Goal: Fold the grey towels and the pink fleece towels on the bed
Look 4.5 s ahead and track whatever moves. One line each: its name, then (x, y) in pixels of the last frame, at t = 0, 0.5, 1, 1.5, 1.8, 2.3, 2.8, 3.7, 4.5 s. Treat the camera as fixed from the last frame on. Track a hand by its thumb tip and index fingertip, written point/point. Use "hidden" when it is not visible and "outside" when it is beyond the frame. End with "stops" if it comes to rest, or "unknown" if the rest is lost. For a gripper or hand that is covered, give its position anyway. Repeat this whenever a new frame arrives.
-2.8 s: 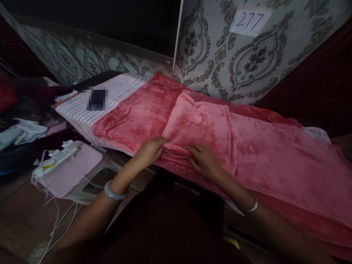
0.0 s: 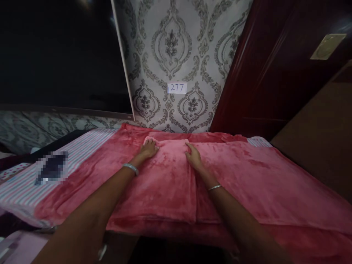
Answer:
left hand: (157, 148)/(156, 143) (158, 149)/(154, 143) (159, 149)/(155, 143) (159, 165)/(156, 154) (158, 168)/(156, 156) (161, 164)/(158, 153) (175, 161)/(173, 150) unknown
right hand: (186, 153)/(185, 144) (187, 156)/(188, 147) (189, 182)/(196, 164) (197, 191)/(194, 170) (198, 193)/(198, 173) (198, 188)/(197, 172) (180, 187)/(186, 171) (181, 187)/(185, 171) (176, 150)/(180, 143)

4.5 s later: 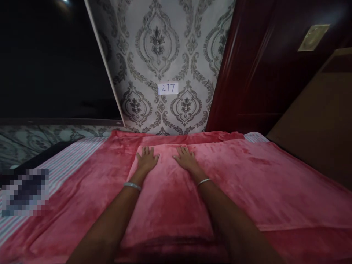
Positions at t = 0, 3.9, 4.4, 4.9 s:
pink fleece towel: (212, 183) (165, 187) (172, 183) (172, 186)
right hand: (173, 155)/(177, 146) (180, 197)/(174, 184) (338, 199)/(327, 188) (319, 196)/(321, 194)

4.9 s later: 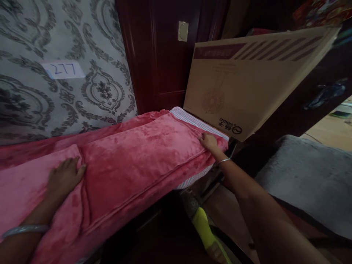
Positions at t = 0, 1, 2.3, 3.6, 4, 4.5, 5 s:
pink fleece towel: (105, 180) (107, 183) (104, 181) (106, 167) (107, 170) (107, 165) (108, 157)
left hand: (82, 164)/(76, 159) (83, 167)/(78, 160) (125, 201)/(128, 208) (152, 179)/(159, 163) (151, 184)/(159, 164) (139, 163)/(141, 149) (136, 151)/(139, 141)
right hand: (199, 137)/(201, 136) (200, 136)/(202, 137) (202, 137)/(203, 138) (178, 123)/(180, 127) (179, 123)/(180, 125) (177, 122)/(178, 122) (159, 148)/(153, 146)

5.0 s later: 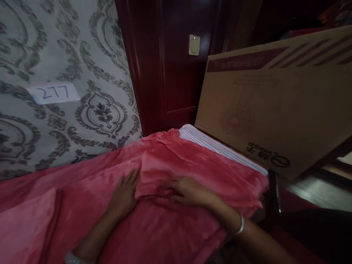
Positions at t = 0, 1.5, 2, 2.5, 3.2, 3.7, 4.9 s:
pink fleece towel: (93, 216) (101, 207) (99, 201) (99, 204) (103, 211) (95, 232) (107, 215)
red fleece blanket: (85, 169) (93, 168) (90, 171) (93, 168) (102, 165) (79, 175) (79, 175)
left hand: (138, 192)/(143, 175) (140, 194)/(144, 175) (140, 198)/(145, 177) (139, 197)/(143, 177) (138, 189)/(142, 173) (143, 189)/(145, 173) (144, 186)/(145, 174)
right hand: (171, 197)/(163, 192) (202, 135)/(200, 130) (185, 133)/(184, 133) (188, 138)/(186, 134) (252, 167)/(251, 168) (189, 199)/(184, 177) (202, 153)/(199, 143)

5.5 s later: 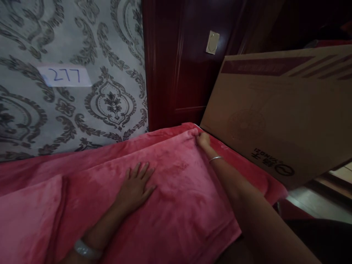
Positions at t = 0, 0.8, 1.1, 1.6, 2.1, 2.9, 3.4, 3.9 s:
pink fleece towel: (107, 205) (112, 199) (110, 204) (109, 214) (105, 216) (95, 221) (116, 236) outside
left hand: (154, 185)/(154, 169) (156, 183)/(154, 166) (155, 182)/(154, 166) (201, 225)/(195, 213) (204, 219)/(202, 221) (177, 214)/(174, 189) (183, 227)/(177, 195) (136, 188)/(144, 188)
right hand: (195, 135)/(194, 137) (219, 160)/(221, 163) (225, 166)/(227, 168) (235, 175)/(235, 174) (240, 177)/(239, 178) (206, 171)/(207, 161) unknown

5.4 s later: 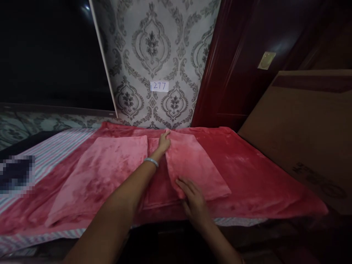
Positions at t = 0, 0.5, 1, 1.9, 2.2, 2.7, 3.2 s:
pink fleece towel: (154, 172) (152, 170) (151, 170) (148, 168) (147, 168) (146, 172) (146, 172)
right hand: (183, 197)/(174, 183) (177, 202)/(165, 183) (170, 203)/(158, 188) (192, 183)/(194, 168) (191, 187)/(193, 171) stops

